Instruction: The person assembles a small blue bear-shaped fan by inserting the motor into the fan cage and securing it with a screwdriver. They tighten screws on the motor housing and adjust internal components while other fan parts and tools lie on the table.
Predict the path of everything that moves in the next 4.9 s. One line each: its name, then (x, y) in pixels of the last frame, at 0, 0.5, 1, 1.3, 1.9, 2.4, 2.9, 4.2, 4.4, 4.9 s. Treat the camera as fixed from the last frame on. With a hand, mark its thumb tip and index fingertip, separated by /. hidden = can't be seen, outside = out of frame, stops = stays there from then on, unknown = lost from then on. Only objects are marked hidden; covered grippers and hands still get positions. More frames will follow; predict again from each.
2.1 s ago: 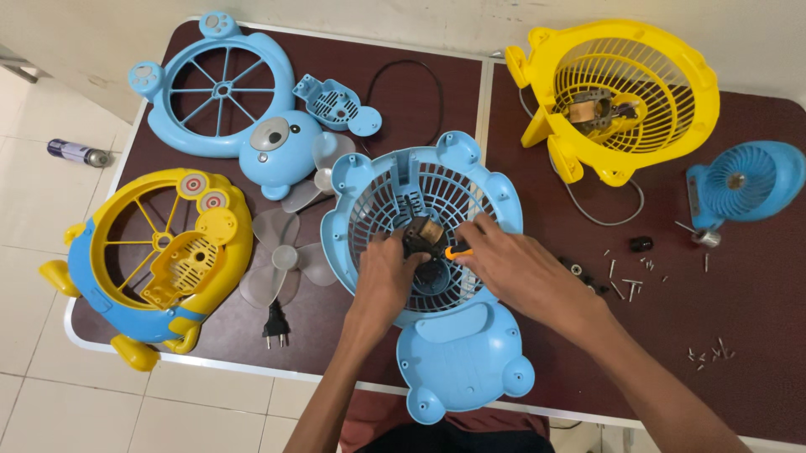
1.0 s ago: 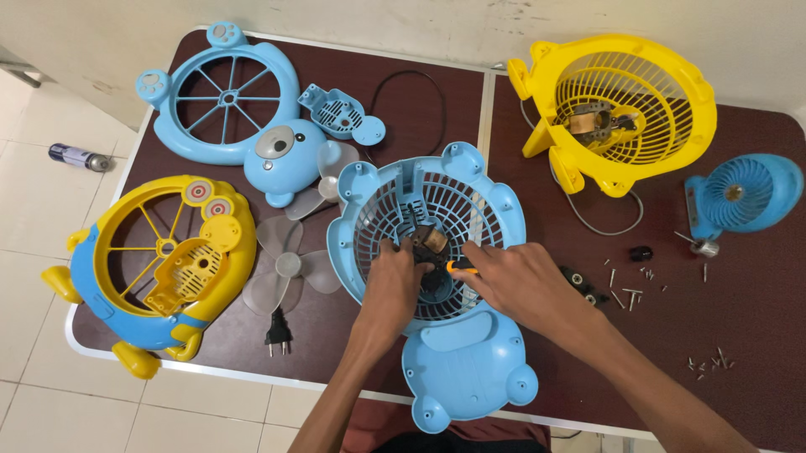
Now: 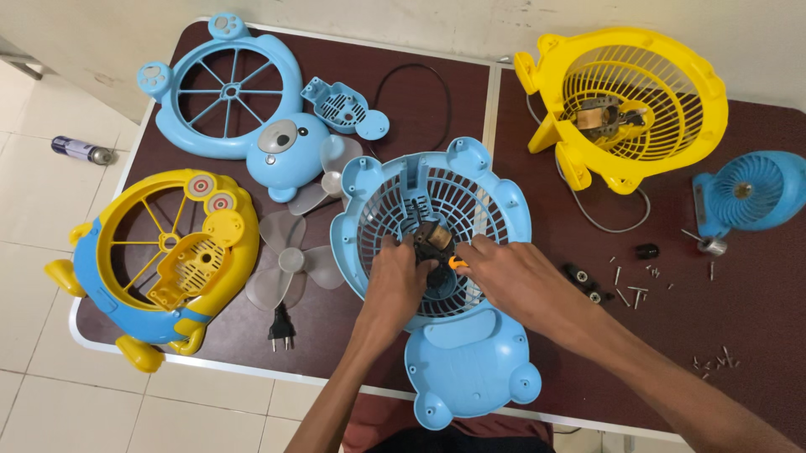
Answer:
orange and black screwdriver: (458, 264) (456, 267) (464, 264) (461, 269) (466, 271) (460, 268) (461, 270) (439, 249) (438, 249) (430, 248)
right hand: (457, 274)/(468, 260) (477, 280)/(464, 259) (462, 272)/(482, 269) (489, 277)/(473, 262) (460, 275)/(466, 261) (475, 281)/(474, 262) (458, 281)/(467, 277) (439, 259)/(440, 238) stops

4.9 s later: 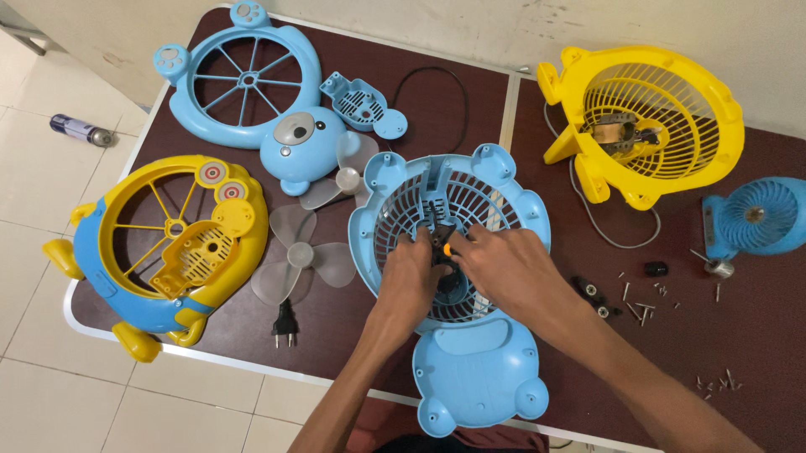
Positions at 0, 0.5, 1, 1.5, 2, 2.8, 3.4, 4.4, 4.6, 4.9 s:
orange and black screwdriver: (450, 250) (453, 248) (550, 244) (571, 297) (562, 305) stops
black fan motor with copper coil: (440, 242) (439, 243) (449, 246) (458, 251) (458, 262) (435, 250) stops
left hand: (446, 271)/(426, 242) (445, 271)/(430, 241) (444, 271)/(439, 230) (456, 266)/(457, 257) (437, 261)/(454, 241) (422, 257)/(438, 237) (417, 259)/(434, 244) (420, 259)/(432, 243) (419, 263)/(430, 241) (419, 260)/(434, 227)
right hand: (455, 261)/(460, 245) (451, 255)/(454, 248) (543, 254)/(551, 240) (570, 299)/(579, 291) (473, 275)/(469, 255) (447, 262)/(451, 255) (450, 271)/(451, 244) (441, 260)/(451, 248) (451, 263)/(450, 247) (438, 286)/(452, 216)

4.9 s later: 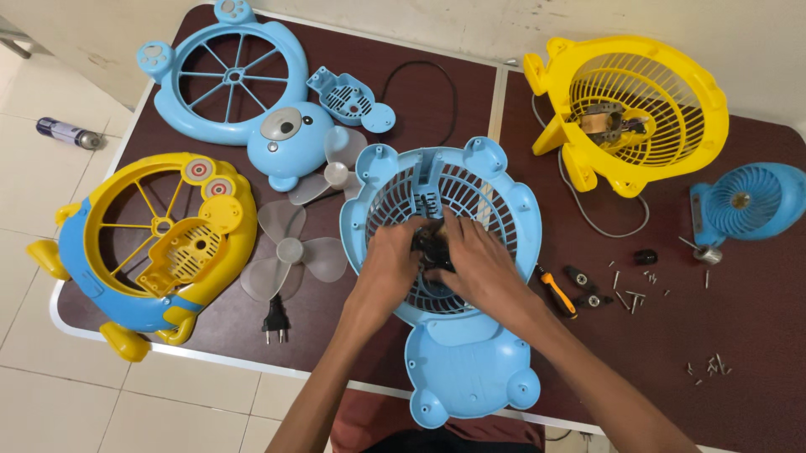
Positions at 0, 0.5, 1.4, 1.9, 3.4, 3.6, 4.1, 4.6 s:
black fan motor with copper coil: (433, 244) (457, 228) (452, 227) (468, 236) (470, 244) (470, 244) (467, 248) (466, 250)
left hand: (415, 254)/(430, 221) (426, 244)/(432, 225) (426, 281)/(440, 256) (415, 234)/(435, 220) (418, 224)/(425, 229) (425, 228)/(432, 234) (418, 214)/(425, 213) (418, 217)/(423, 219)
right hand: (435, 280)/(448, 209) (464, 261)/(456, 196) (456, 254)/(453, 202) (471, 271)/(462, 210) (474, 276)/(469, 213) (472, 275)/(467, 212) (472, 278)/(466, 217) (473, 281)/(462, 218)

